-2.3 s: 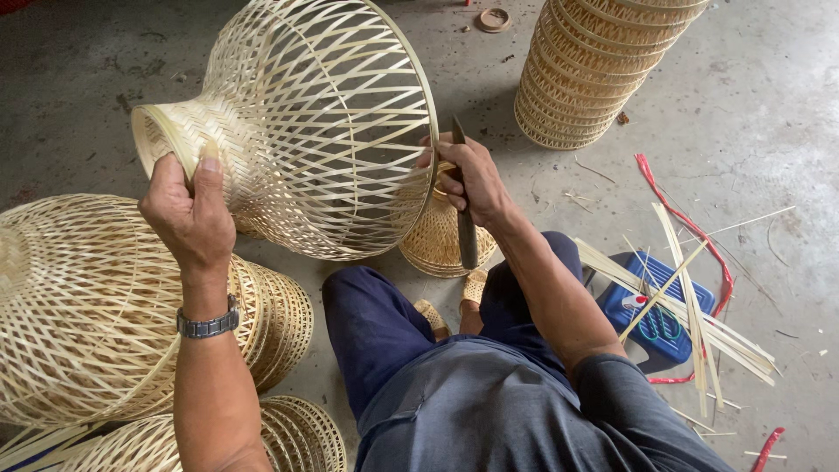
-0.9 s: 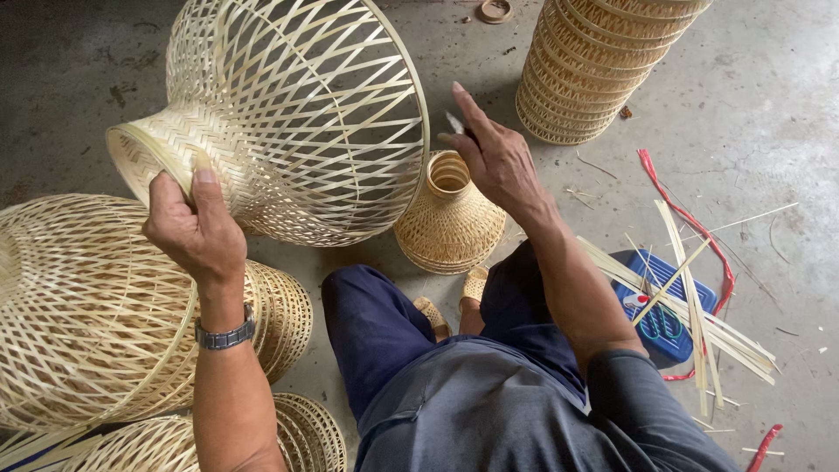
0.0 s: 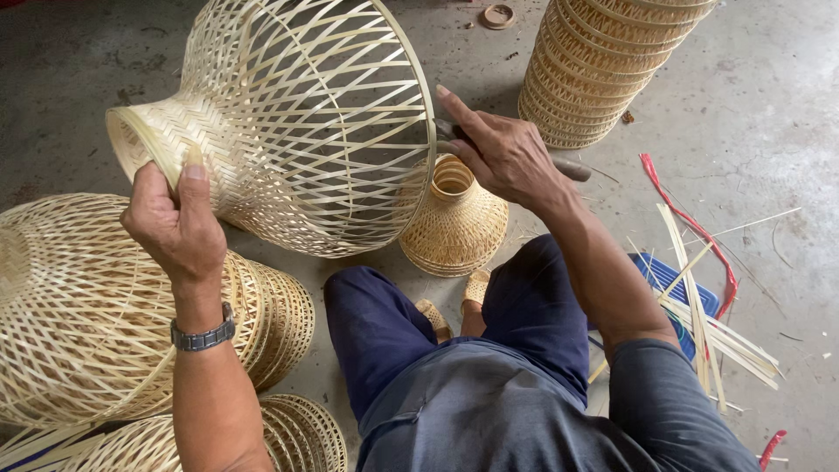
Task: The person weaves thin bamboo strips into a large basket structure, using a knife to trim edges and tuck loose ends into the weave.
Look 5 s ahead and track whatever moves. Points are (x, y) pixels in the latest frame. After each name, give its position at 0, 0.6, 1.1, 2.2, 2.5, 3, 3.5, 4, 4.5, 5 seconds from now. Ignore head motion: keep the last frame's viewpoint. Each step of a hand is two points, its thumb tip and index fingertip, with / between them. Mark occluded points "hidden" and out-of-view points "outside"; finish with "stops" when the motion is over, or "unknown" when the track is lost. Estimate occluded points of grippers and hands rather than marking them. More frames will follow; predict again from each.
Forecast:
open-weave bamboo basket with narrow neck: (286, 128) (283, 130) (279, 127) (274, 130) (273, 130) (270, 129) (263, 127) (280, 129) (292, 134) (269, 130)
dark-handled knife: (509, 148) (513, 140) (493, 174) (490, 165) (498, 160) (447, 161) (447, 165) (484, 184) (458, 177) (457, 182)
left hand: (189, 163)/(201, 180) (186, 162)/(197, 176) (184, 164)/(196, 188) (180, 168)/(193, 196) (185, 167)/(197, 195) (184, 169)/(198, 197) (191, 174)/(203, 194) (188, 181)/(201, 206) (200, 192)/(213, 214) (213, 223)/(227, 234)
right hand: (450, 145)/(447, 88) (438, 156)/(417, 114) (464, 124)/(461, 131) (432, 144)/(440, 85) (427, 148)/(411, 109) (426, 152)/(425, 95) (413, 141)/(409, 105) (472, 115)/(462, 133) (427, 132)/(417, 131) (432, 131)/(416, 140)

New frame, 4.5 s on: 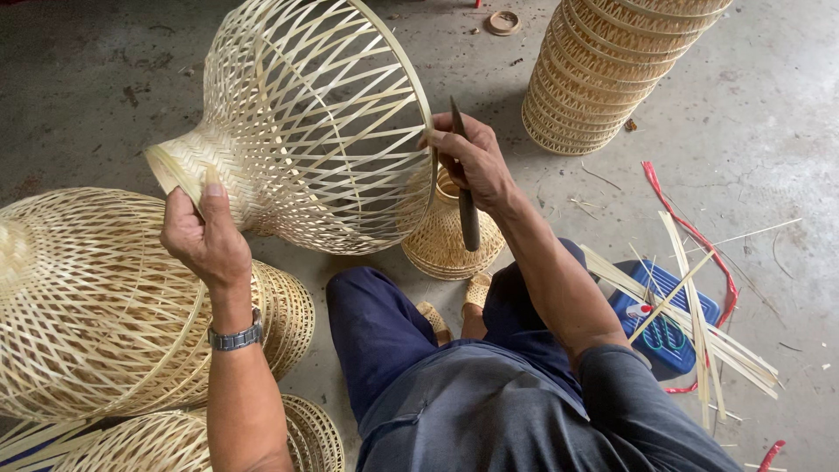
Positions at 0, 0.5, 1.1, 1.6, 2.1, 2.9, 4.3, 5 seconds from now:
open-weave bamboo basket with narrow neck: (302, 131) (280, 126) (292, 132) (292, 133) (274, 130) (299, 142) (296, 115) (310, 113)
dark-handled knife: (464, 177) (463, 182) (463, 183) (467, 178) (464, 177) (464, 180) (456, 165) (447, 164)
left hand: (210, 187)/(221, 209) (223, 217)/(235, 228) (234, 226)/(245, 238) (231, 231)/(243, 241) (240, 240)/(239, 241) (221, 232)/(234, 242) (215, 136)/(217, 138) (227, 121)/(228, 127)
right hand: (435, 132)/(425, 131) (439, 131)/(423, 139) (449, 140)/(432, 150) (452, 135)/(428, 138) (442, 130)/(427, 146) (444, 136)/(417, 150) (423, 159)/(427, 134) (410, 175)/(413, 142)

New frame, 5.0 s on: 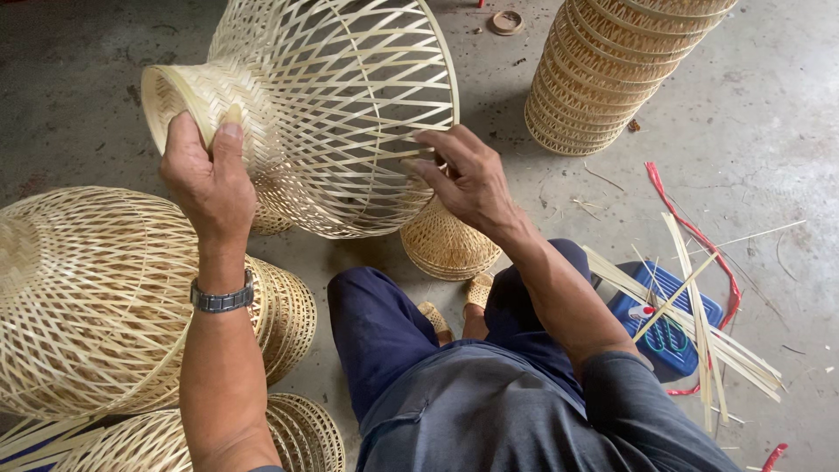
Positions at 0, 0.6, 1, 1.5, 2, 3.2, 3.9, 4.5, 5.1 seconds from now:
open-weave bamboo basket with narrow neck: (312, 113) (308, 115) (301, 113) (295, 117) (299, 123) (301, 110) (303, 113) (308, 115) (300, 104)
dark-handled knife: (448, 165) (473, 182) (466, 181) (466, 155) (483, 170) (464, 187) (464, 186) (468, 186) (472, 183)
left hand: (229, 121)/(229, 126) (219, 144)/(224, 149) (222, 148)/(227, 155) (217, 144)/(221, 153) (211, 145)/(214, 145) (217, 150)/(217, 143) (217, 150)/(220, 149) (219, 142)/(222, 145) (216, 153)/(219, 149)
right hand: (412, 176)/(415, 143) (454, 130)/(438, 133) (453, 138)/(435, 138) (441, 131)/(451, 119) (446, 123)/(458, 119) (439, 140)/(429, 151) (442, 145)/(424, 146) (414, 155)/(441, 124) (455, 142)/(438, 149)

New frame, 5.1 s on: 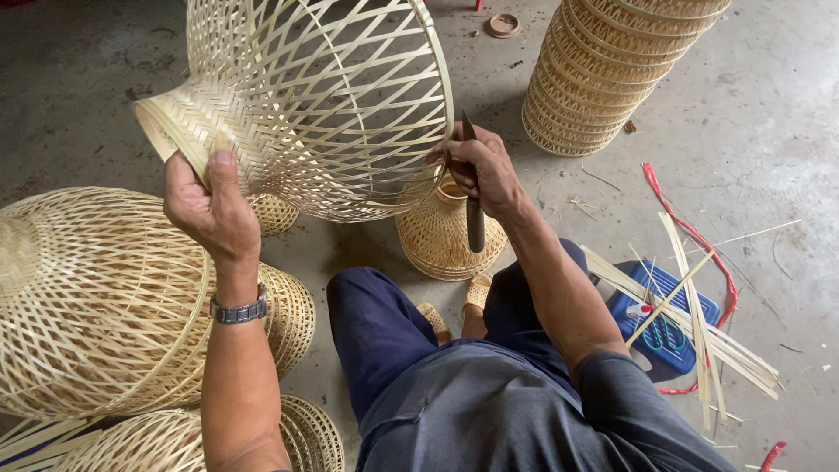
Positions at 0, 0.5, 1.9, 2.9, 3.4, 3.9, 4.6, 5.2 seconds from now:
open-weave bamboo basket with narrow neck: (302, 105) (303, 107) (303, 108) (293, 106) (294, 110) (299, 113) (305, 121) (298, 116)
right hand: (455, 143)/(439, 150) (454, 142)/(439, 161) (449, 141)/(431, 152) (447, 137)/(433, 155) (444, 142)/(426, 159) (444, 148)/(428, 161) (424, 149)/(424, 163) (437, 138)/(431, 150)

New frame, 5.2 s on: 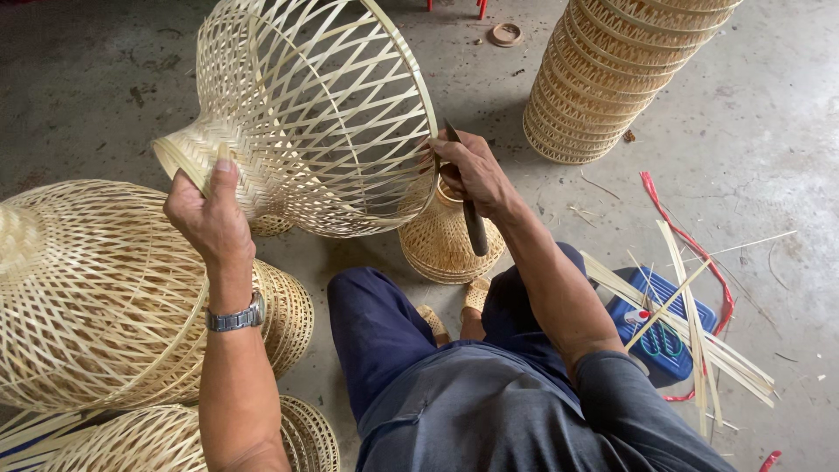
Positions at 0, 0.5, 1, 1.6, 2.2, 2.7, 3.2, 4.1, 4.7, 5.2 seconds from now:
open-weave bamboo basket with narrow neck: (304, 118) (300, 115) (298, 114) (305, 120) (299, 113) (295, 109) (306, 108) (278, 99) (288, 98) (299, 112)
left hand: (224, 161)/(220, 147) (224, 163)/(224, 155) (228, 163)/(227, 156) (222, 162)/(226, 160) (227, 166)/(230, 161) (229, 170)/(231, 169) (222, 157)/(219, 147) (214, 163)/(209, 151) (253, 183)/(248, 173) (262, 194)/(262, 187)
right hand: (440, 143)/(434, 155) (438, 140)/(425, 156) (444, 147)/(424, 161) (439, 146)/(417, 152) (439, 138)/(425, 153) (444, 144)/(428, 154) (439, 148)/(423, 154) (453, 126)/(454, 91) (429, 136)/(441, 86) (427, 141)/(434, 104)

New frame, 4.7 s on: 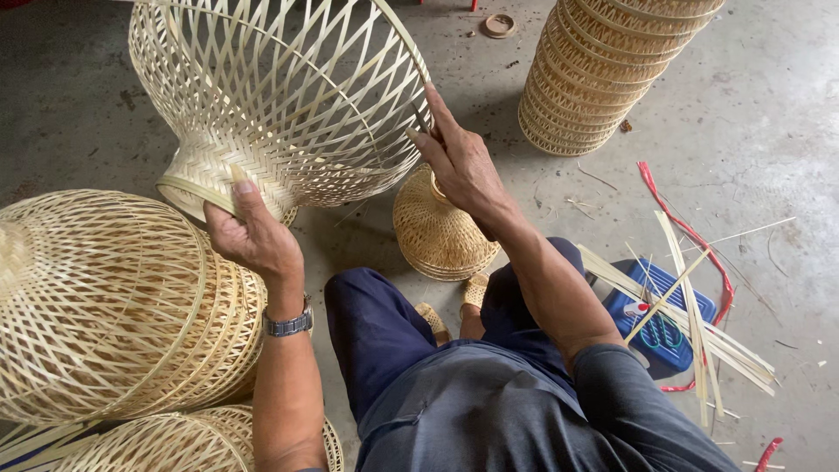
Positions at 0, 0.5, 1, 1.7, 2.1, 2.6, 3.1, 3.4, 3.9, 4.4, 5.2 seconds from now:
open-weave bamboo basket with narrow neck: (273, 100) (285, 113) (300, 122) (296, 114) (294, 114) (306, 121) (314, 132) (311, 127) (298, 105) (297, 90) (299, 94)
dark-handled knife: (454, 170) (457, 183) (484, 171) (465, 178) (464, 179) (464, 183) (454, 200) (450, 202) (454, 196) (438, 202) (442, 204)
left hand: (242, 187)/(237, 177) (252, 198)/(252, 191) (229, 179)/(234, 175) (228, 176)/(233, 173) (224, 174)/(228, 167) (226, 167)/(229, 160) (213, 110)/(216, 99) (212, 95)/(215, 87) (194, 92)/(200, 93) (179, 53)/(185, 63) (181, 49)/(188, 64)
right hand: (418, 132)/(429, 81) (417, 137)/(422, 99) (443, 132)/(455, 118) (430, 132)/(425, 148) (438, 128)/(429, 150) (439, 134)/(427, 156) (422, 154)/(416, 159) (423, 152)/(413, 161) (426, 152)/(409, 153) (413, 154)/(401, 157) (430, 155)/(405, 151)

